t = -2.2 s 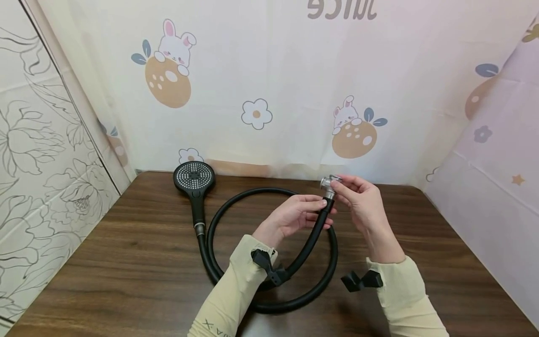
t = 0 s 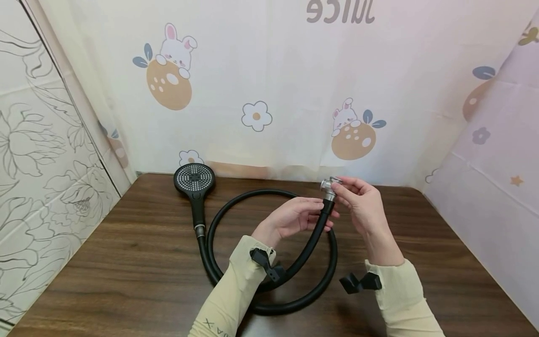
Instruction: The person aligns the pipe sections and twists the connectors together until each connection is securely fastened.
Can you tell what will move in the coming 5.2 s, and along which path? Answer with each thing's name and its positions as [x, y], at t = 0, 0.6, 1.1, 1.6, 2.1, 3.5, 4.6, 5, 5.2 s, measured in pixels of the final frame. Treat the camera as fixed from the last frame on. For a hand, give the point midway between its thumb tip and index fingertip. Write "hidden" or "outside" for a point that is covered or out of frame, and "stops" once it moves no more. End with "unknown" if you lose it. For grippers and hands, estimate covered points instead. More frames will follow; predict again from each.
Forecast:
black shower hose: [313, 241] [314, 240] [314, 240] [314, 242] [313, 240] [315, 243] [315, 250] [313, 255] [313, 257]
chrome angle valve: [328, 185] [329, 185] [330, 184] [331, 186] [329, 185] [333, 189] [331, 204] [329, 210] [329, 212]
left hand: [339, 206] [339, 205] [339, 205] [339, 205] [339, 205] [340, 209] [335, 228] [334, 235] [333, 238]
right hand: [344, 182] [345, 182] [346, 182] [346, 183] [345, 182] [346, 186] [342, 199] [342, 204] [341, 206]

